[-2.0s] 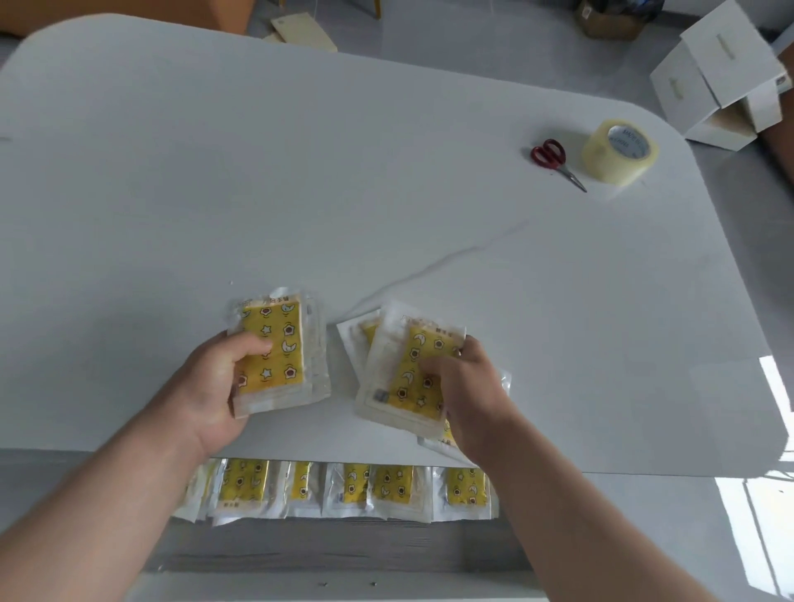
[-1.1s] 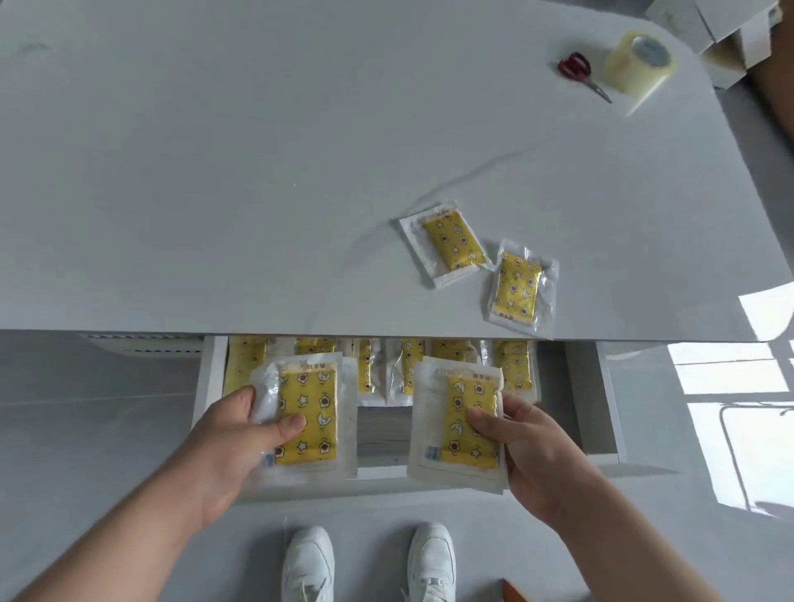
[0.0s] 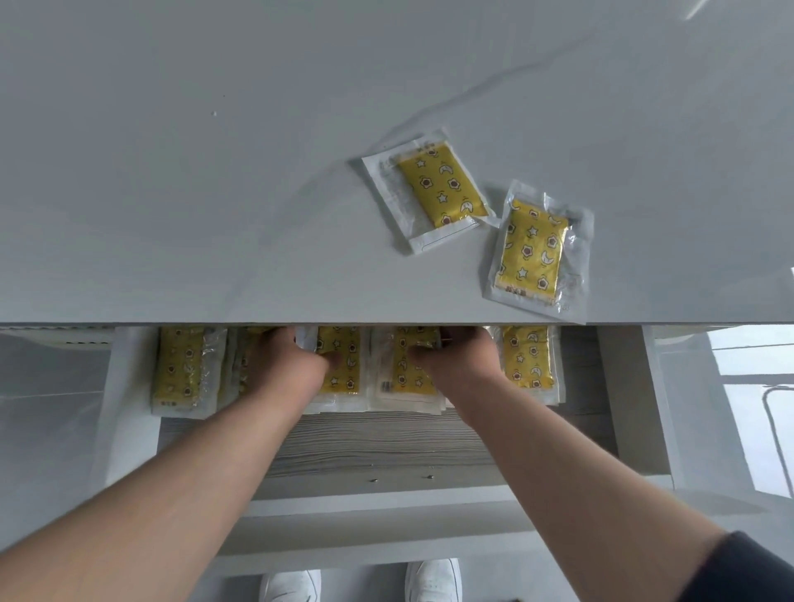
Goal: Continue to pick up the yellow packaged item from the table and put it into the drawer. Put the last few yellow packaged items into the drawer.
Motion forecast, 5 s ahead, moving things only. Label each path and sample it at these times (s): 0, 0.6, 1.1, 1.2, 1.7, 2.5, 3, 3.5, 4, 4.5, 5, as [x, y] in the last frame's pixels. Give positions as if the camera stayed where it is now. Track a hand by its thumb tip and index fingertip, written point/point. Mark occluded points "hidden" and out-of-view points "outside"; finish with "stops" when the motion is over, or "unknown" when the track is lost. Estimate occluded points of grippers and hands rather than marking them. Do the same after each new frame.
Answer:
left hand: [344, 352]/[299, 328] [338, 351]/[289, 334] [332, 423]/[331, 330] [332, 422]/[328, 333] [337, 419]/[327, 330] [294, 422]/[301, 323] [337, 381]/[333, 339] [331, 375]/[331, 334] [330, 395]/[327, 358] [325, 409]/[325, 357] [343, 403]/[352, 345]
right hand: [408, 349]/[426, 329] [426, 357]/[435, 339] [406, 411]/[416, 329] [402, 415]/[411, 336] [405, 412]/[423, 332] [438, 405]/[421, 330] [413, 371]/[415, 335] [415, 365]/[419, 331] [421, 391]/[416, 352] [415, 404]/[416, 353] [450, 386]/[449, 346]

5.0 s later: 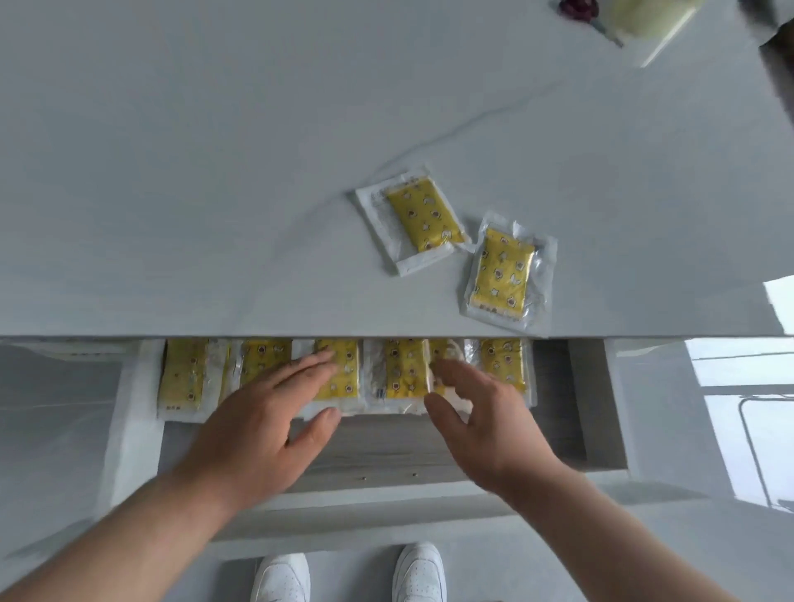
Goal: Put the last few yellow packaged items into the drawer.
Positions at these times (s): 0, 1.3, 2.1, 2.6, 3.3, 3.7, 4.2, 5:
yellow packet in clear wrapper: [416, 218] [419, 221] [321, 240] [222, 418] [281, 380] [262, 377] stops
yellow packet in clear wrapper: [507, 273] [497, 277] [472, 268] [419, 406] [391, 381] [332, 376] [351, 375] [353, 375]
left hand: [336, 410]/[344, 360] [448, 226]/[378, 212] [335, 258]/[322, 230] [228, 444]/[229, 406] [287, 380]/[276, 361] [264, 377]/[251, 362] [252, 369]/[236, 356] [267, 398]/[274, 357]
right hand: [428, 395]/[428, 360] [508, 274]/[521, 278] [473, 261]/[478, 260] [418, 407]/[423, 396] [398, 375]/[412, 371] [345, 367]/[359, 362] [378, 362]/[380, 366] [362, 406]/[366, 366]

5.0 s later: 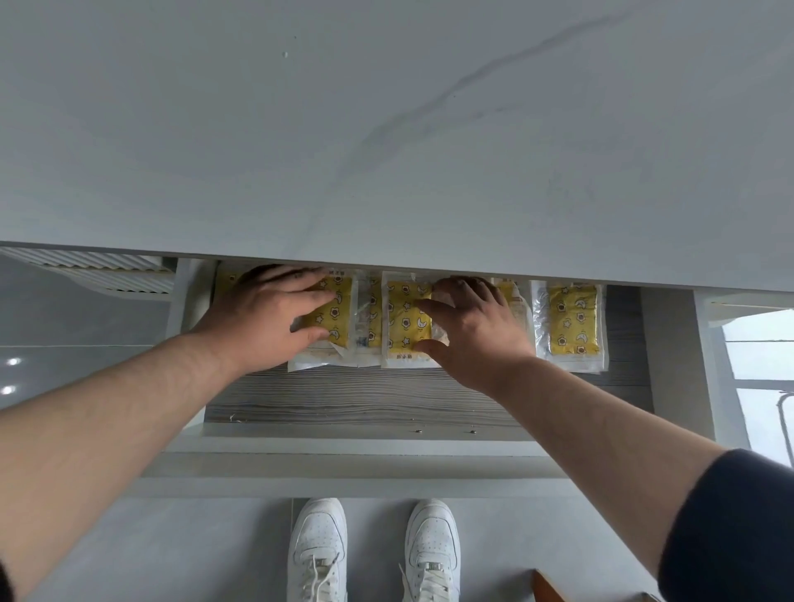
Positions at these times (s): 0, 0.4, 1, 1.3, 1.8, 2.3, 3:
left hand: [320, 338]/[327, 295] [323, 325]/[326, 292] [328, 336]/[324, 296] [338, 357]/[323, 298] [340, 348]/[326, 294] [403, 341]/[411, 278] [413, 346]/[422, 285]
right hand: [421, 354]/[425, 312] [420, 338]/[431, 302] [407, 325]/[409, 289] [399, 336]/[408, 292] [402, 335]/[414, 292] [454, 330]/[457, 277] [532, 338]/[537, 289]

